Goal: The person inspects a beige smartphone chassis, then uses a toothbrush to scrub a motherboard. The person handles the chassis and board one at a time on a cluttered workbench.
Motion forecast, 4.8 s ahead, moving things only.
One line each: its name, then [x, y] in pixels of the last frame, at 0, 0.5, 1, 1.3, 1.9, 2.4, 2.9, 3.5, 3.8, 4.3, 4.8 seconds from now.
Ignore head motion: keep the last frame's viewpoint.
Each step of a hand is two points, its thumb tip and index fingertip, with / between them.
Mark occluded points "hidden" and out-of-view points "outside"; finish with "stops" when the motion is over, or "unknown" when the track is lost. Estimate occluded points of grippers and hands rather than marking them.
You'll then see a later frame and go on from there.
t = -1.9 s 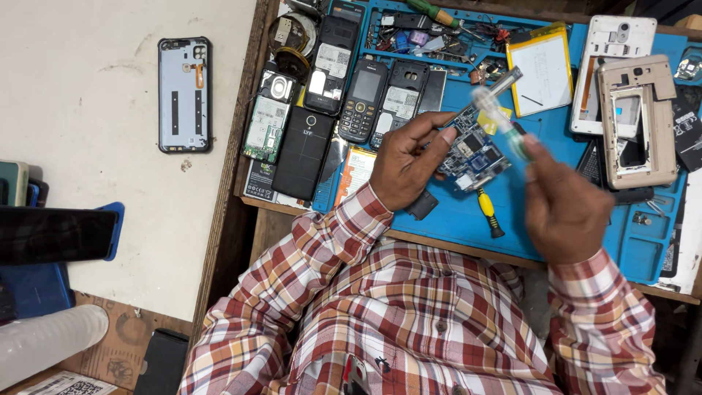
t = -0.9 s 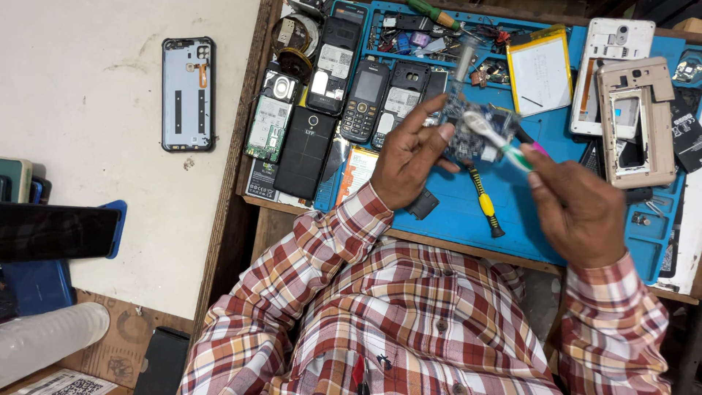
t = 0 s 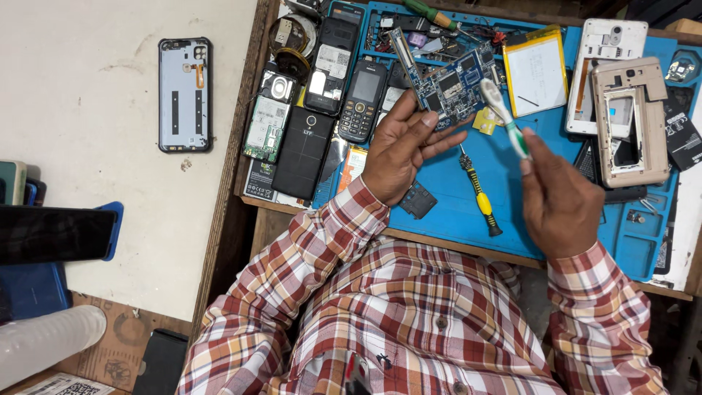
blue circuit board: [452, 88] [450, 86] [463, 129] [473, 152] [481, 149] [480, 146] [479, 150] [485, 140] [475, 126] [460, 92] [453, 89]
white and green toothbrush: [514, 135] [490, 158] [535, 150] [524, 142] [530, 144] [520, 147] [553, 139] [545, 139] [524, 149] [540, 138] [496, 156]
left hand: [428, 115]/[441, 86] [423, 107]/[439, 86] [435, 116]/[449, 93] [452, 134]/[474, 118] [458, 139]/[470, 117] [455, 136]/[466, 114] [455, 135]/[466, 116] [456, 134]/[465, 114] [443, 122]/[452, 99] [431, 113]/[430, 92] [429, 112]/[427, 85]
right hand: [521, 158]/[525, 129] [508, 178]/[501, 152] [553, 159]/[556, 148] [542, 157]/[543, 140] [548, 163]/[549, 143] [537, 164]/[540, 146] [565, 154]/[571, 135] [560, 163]/[562, 144] [541, 169]/[544, 147] [552, 158]/[554, 138] [511, 173]/[512, 150]

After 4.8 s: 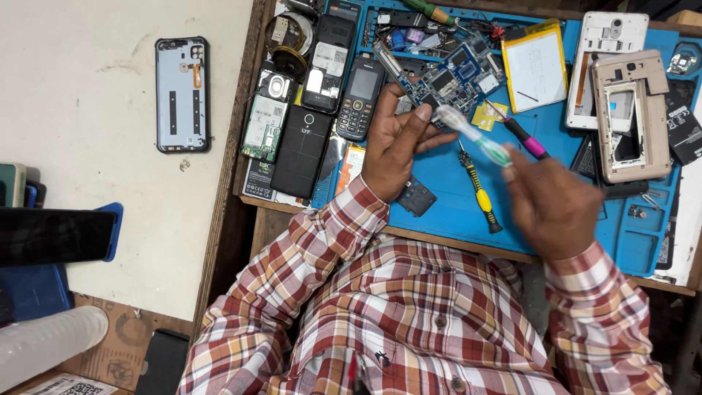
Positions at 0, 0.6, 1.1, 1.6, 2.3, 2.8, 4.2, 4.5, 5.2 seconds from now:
blue circuit board: [448, 83] [467, 101] [463, 102] [442, 84] [454, 99] [446, 123] [457, 151] [456, 154] [445, 150]
white and green toothbrush: [493, 150] [544, 126] [543, 132] [515, 139] [528, 136] [509, 164] [515, 152] [522, 145] [557, 135]
left hand: [424, 107]/[421, 80] [437, 120]/[440, 95] [432, 116]/[436, 88] [419, 107]/[417, 78] [431, 110]/[428, 80] [412, 105]/[440, 96] [427, 125]/[484, 110] [426, 121]/[473, 80] [414, 104]/[464, 76]
right hand: [507, 168]/[509, 145] [550, 145]/[555, 130] [550, 151]/[554, 134] [529, 157]/[528, 135] [542, 158]/[545, 139] [524, 179]/[522, 158] [533, 168]/[537, 149] [527, 168]/[528, 152] [564, 150]/[569, 135]

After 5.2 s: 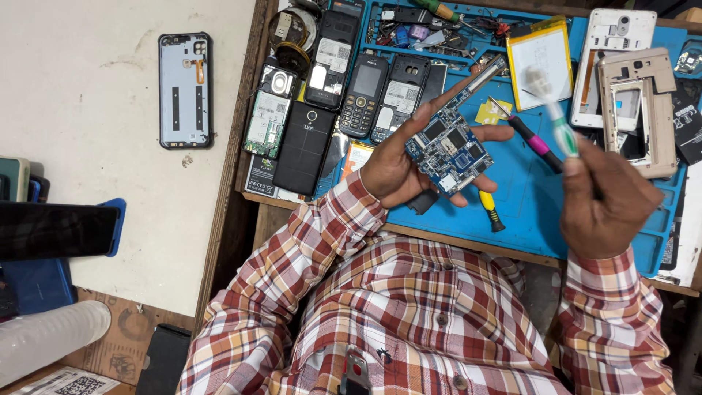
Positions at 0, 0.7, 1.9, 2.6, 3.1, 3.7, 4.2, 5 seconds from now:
blue circuit board: [449, 148] [449, 144] [418, 103] [414, 105] [422, 105] [443, 123] [448, 128] [440, 115]
white and green toothbrush: [563, 134] [556, 132] [488, 162] [486, 166] [489, 185] [471, 167] [497, 153] [469, 171]
left hand: [419, 101]/[469, 73] [419, 104]/[464, 70] [376, 82]/[420, 52] [369, 78]/[419, 68] [376, 78]/[433, 68] [404, 89]/[469, 78] [415, 97]/[469, 82] [398, 83]/[458, 74]
right hand: [569, 150]/[574, 134] [567, 153]/[569, 139] [503, 178]/[503, 158] [500, 182]/[500, 162] [502, 192]/[502, 173] [491, 186]/[493, 165] [511, 171]/[515, 150] [485, 190]/[484, 169]

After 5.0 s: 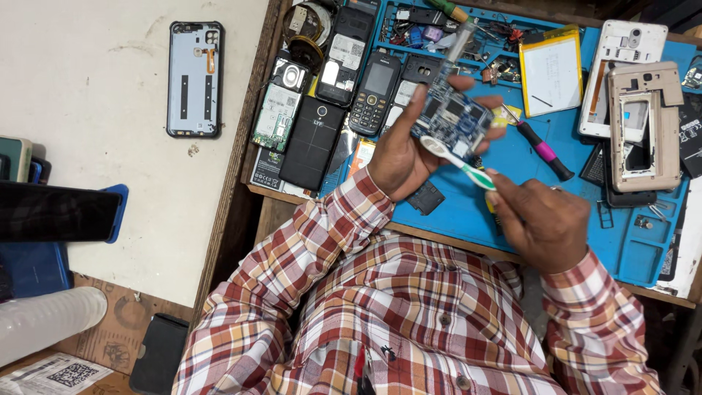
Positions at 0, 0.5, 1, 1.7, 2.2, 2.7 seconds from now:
blue circuit board: [451, 118] [457, 130] [464, 138] [457, 127] [436, 105] [430, 106]
white and green toothbrush: [476, 176] [519, 164] [489, 170] [506, 156] [499, 164] [542, 161]
left hand: [412, 85]/[470, 79] [425, 92]/[488, 96] [432, 97]/[498, 102] [420, 93]/[482, 81] [395, 79]/[451, 66] [387, 79]/[445, 68]
right hand: [491, 195]/[491, 174] [535, 184]/[533, 162] [506, 189]/[508, 169] [518, 175]/[523, 154] [512, 183]/[513, 161] [556, 177]/[559, 162]

